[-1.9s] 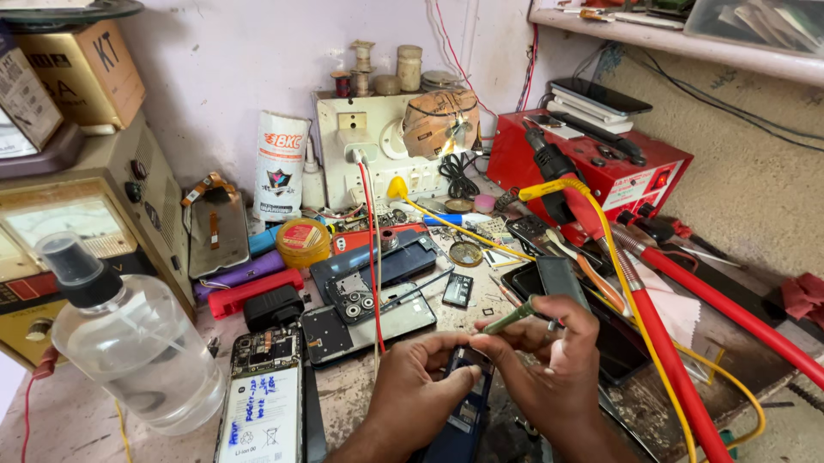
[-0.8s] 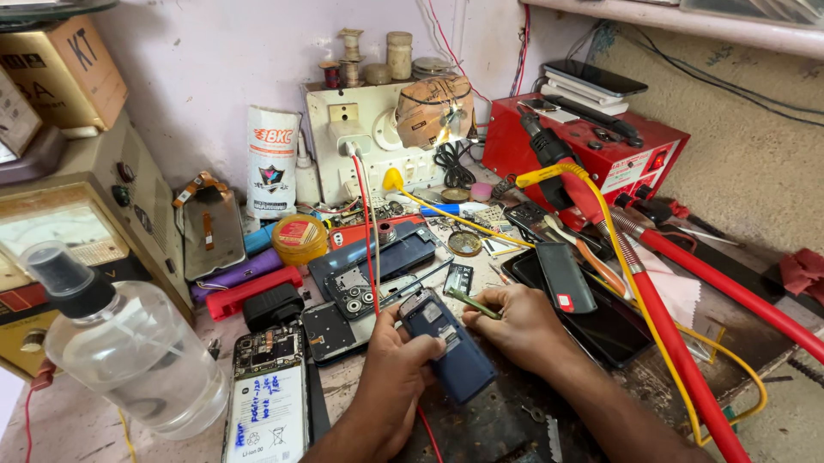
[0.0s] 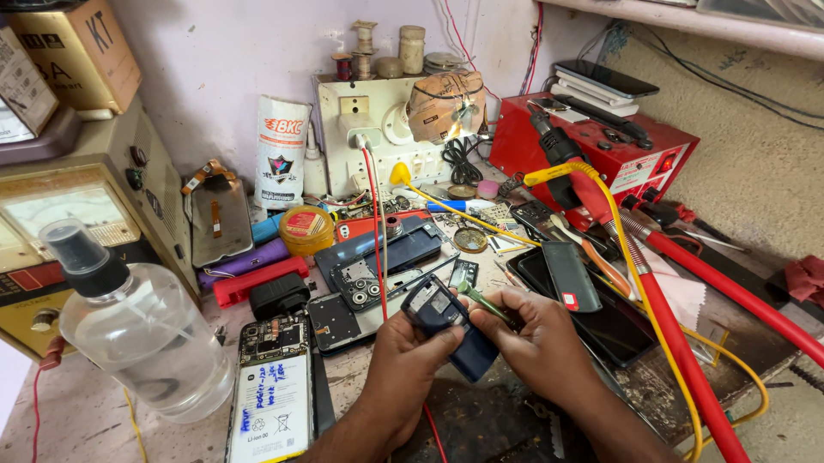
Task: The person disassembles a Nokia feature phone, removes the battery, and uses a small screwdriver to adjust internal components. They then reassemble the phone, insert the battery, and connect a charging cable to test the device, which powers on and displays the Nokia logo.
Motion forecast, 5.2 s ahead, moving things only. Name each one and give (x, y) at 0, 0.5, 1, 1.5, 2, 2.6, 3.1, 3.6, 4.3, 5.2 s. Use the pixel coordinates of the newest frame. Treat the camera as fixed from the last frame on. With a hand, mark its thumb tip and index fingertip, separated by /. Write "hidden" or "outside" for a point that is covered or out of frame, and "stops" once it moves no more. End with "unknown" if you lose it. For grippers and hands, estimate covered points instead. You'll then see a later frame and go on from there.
dark blue feature phone: (451, 328) (462, 335) (470, 339) (469, 345) (470, 347) (471, 351) (461, 351) (462, 361) stops
small green screwdriver: (487, 304) (506, 298) (509, 296) (558, 284) (545, 296) (542, 301) (527, 310) (523, 300) (517, 301) (525, 302)
left hand: (458, 333)/(460, 309) (459, 330)/(469, 302) (471, 347)/(464, 298) (476, 354)/(467, 310) (473, 355)/(465, 310) (476, 361)/(468, 312) (460, 355)/(454, 315) (468, 361)/(459, 323) stops
right hand: (472, 316)/(470, 312) (483, 318)/(490, 320) (496, 316)/(496, 319) (548, 297)/(619, 249) (530, 314)/(594, 273) (520, 320)/(591, 278) (528, 323)/(573, 292) (509, 314)/(560, 270) (501, 321)/(547, 271) (499, 318)/(558, 276)

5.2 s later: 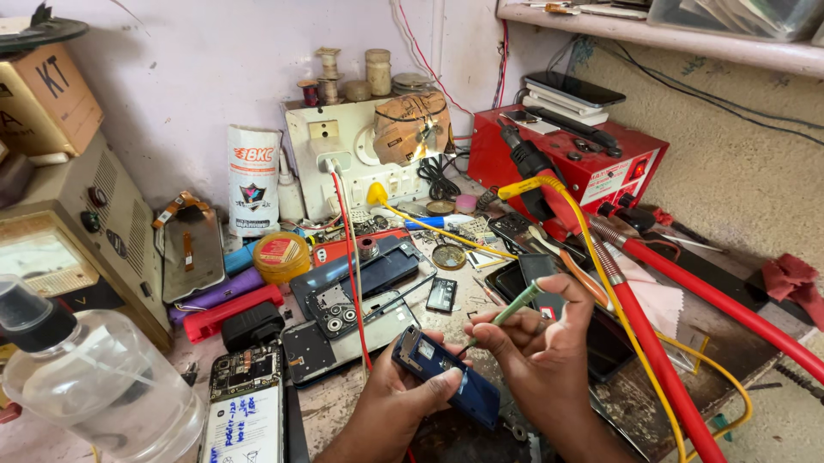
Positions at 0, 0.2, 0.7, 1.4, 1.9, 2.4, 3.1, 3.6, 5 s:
dark blue feature phone: (447, 377) (445, 376) (447, 378) (447, 373) (464, 387) (468, 387) (473, 399) (473, 398) (453, 343)
small green screwdriver: (505, 313) (499, 309) (501, 309) (497, 304) (421, 271) (401, 257) (431, 291) (441, 306) (489, 310)
smartphone frame with camera lenses: (368, 298) (368, 298) (368, 298) (368, 298) (376, 291) (358, 272) stops
left hand: (451, 372)/(440, 339) (449, 375)/(437, 339) (452, 379)/(439, 341) (453, 372)/(442, 338) (475, 368)/(472, 340) (481, 365)/(482, 344) (503, 397)/(501, 386) (486, 391)/(493, 370) (445, 337)/(449, 323)
right hand: (480, 329)/(535, 285) (489, 329)/(531, 283) (483, 331)/(530, 279) (478, 321)/(526, 271) (421, 290)/(418, 269) (407, 277)/(405, 265) (429, 307)/(441, 314) (442, 331)/(435, 322) (474, 321)/(474, 314)

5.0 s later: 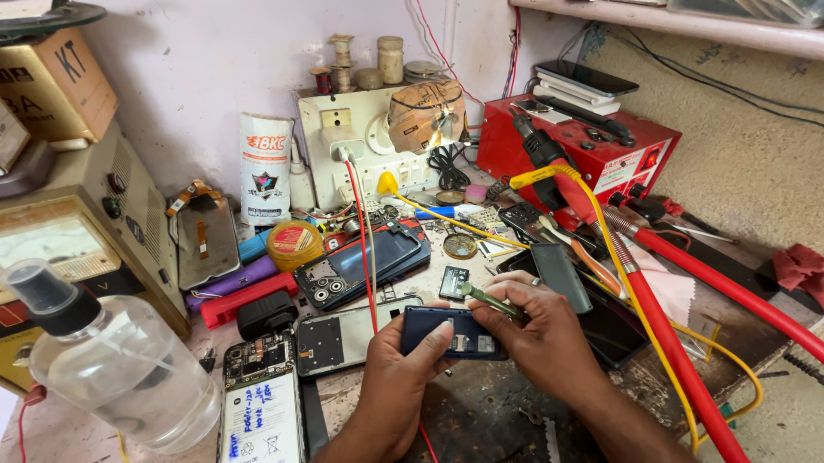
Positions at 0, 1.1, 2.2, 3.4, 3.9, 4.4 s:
dark blue feature phone: (453, 334) (465, 355) (459, 366) (460, 373) stops
small green screwdriver: (491, 301) (543, 271) (503, 326) (496, 307) stops
left hand: (445, 328)/(449, 314) (459, 357)/(457, 329) (458, 359)/(466, 341) (456, 364)/(460, 343) (453, 362)/(458, 347) (453, 361)/(450, 324)
right hand: (475, 312)/(474, 305) (531, 294)/(517, 278) (490, 344)/(531, 304) (480, 328)/(522, 276) stops

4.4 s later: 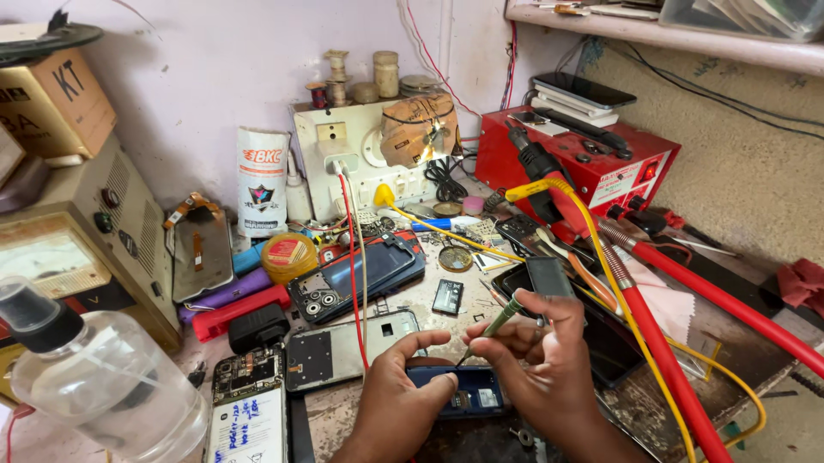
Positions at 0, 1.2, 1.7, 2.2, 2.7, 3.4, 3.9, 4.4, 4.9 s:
dark blue feature phone: (457, 392) (469, 343) (459, 332) (458, 335) (454, 338) (450, 341) (447, 339) (428, 337) (424, 329)
small green screwdriver: (496, 323) (442, 265) stops
red SIM card: hidden hidden (561, 298) (553, 288) (554, 285) (517, 291) (486, 296) (462, 342) (459, 340)
left hand: (454, 378)/(451, 340) (459, 348)/(453, 311) (452, 334)/(452, 314) (446, 329)/(440, 330) (439, 335)/(443, 319) (438, 340)/(443, 322) (442, 341)/(448, 311) (453, 336)/(459, 341) (445, 340)/(446, 351)
right hand: (481, 346)/(522, 296) (505, 253)/(507, 241) (560, 299)/(559, 289) (552, 295)/(555, 281) (542, 267)/(549, 262) (542, 276)/(547, 268) (494, 291)/(487, 293) (474, 341)/(465, 325) (456, 345)/(457, 357)

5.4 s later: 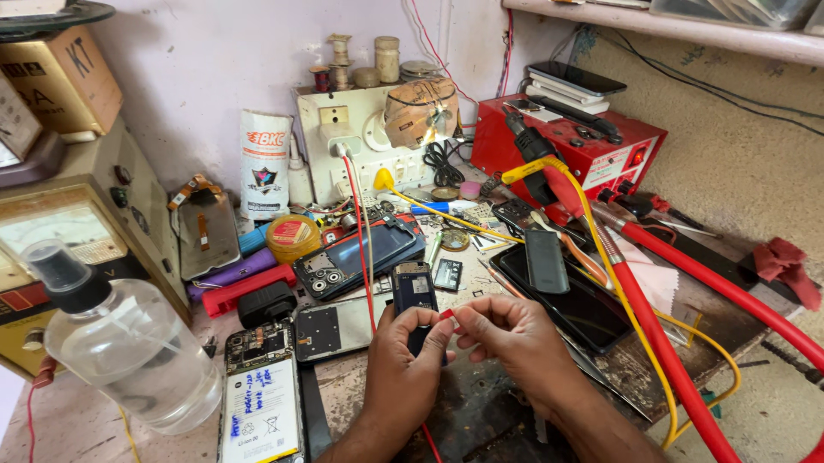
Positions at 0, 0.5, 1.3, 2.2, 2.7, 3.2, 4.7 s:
dark blue feature phone: (417, 309) (427, 313) stops
red SIM card: (447, 315) (457, 313) (446, 307) (449, 309) (446, 309) (437, 299) (437, 305)
left hand: (447, 322)/(445, 331) (455, 330)/(455, 312) (450, 320)/(457, 334) (447, 323)/(455, 329) (446, 320)/(454, 330) (440, 343)/(400, 264) (440, 336)/(415, 276)
right hand: (465, 315)/(455, 329) (465, 308)/(456, 304) (460, 304)/(452, 303) (457, 312)/(453, 322) (455, 311)/(450, 311) (447, 295)/(444, 292) (459, 312)/(441, 290)

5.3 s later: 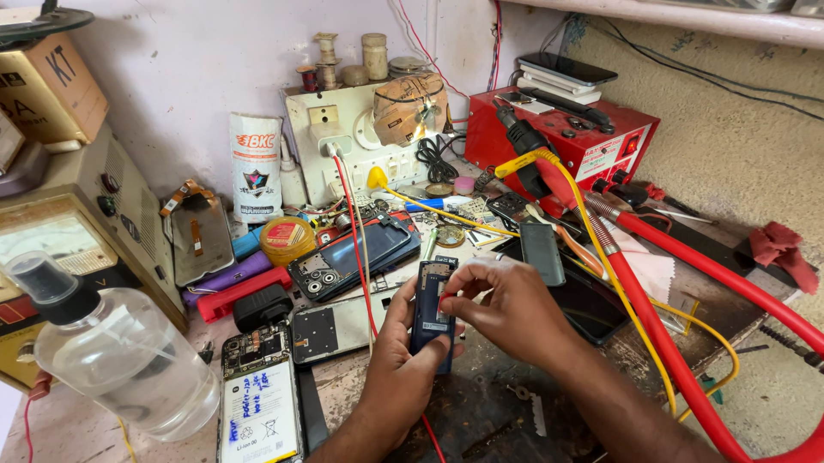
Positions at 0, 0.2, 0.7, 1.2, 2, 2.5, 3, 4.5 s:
dark blue feature phone: (434, 316) (434, 317) (432, 315) (425, 319) (416, 306) (420, 304) (422, 305) (427, 310)
red SIM card: (444, 304) (443, 305) (439, 315) (432, 308) (421, 297) hidden hidden hidden
small black phone battery: (447, 262) (447, 262) (447, 262) (447, 262) (464, 257) (417, 292) (425, 293) (432, 295)
left hand: (446, 337)/(426, 275) (445, 337)/(431, 276) (441, 335)/(423, 289) (435, 304)/(436, 302) (377, 295)/(414, 282) (394, 304)/(409, 277) (392, 301)/(410, 279) (416, 308)/(439, 291)
right hand: (447, 308)/(451, 301) (443, 305)/(449, 299) (451, 309)/(449, 304) (471, 286)/(458, 278) (450, 266)/(451, 248) (429, 327)/(417, 301) (425, 326)/(427, 283) (434, 336)/(454, 248)

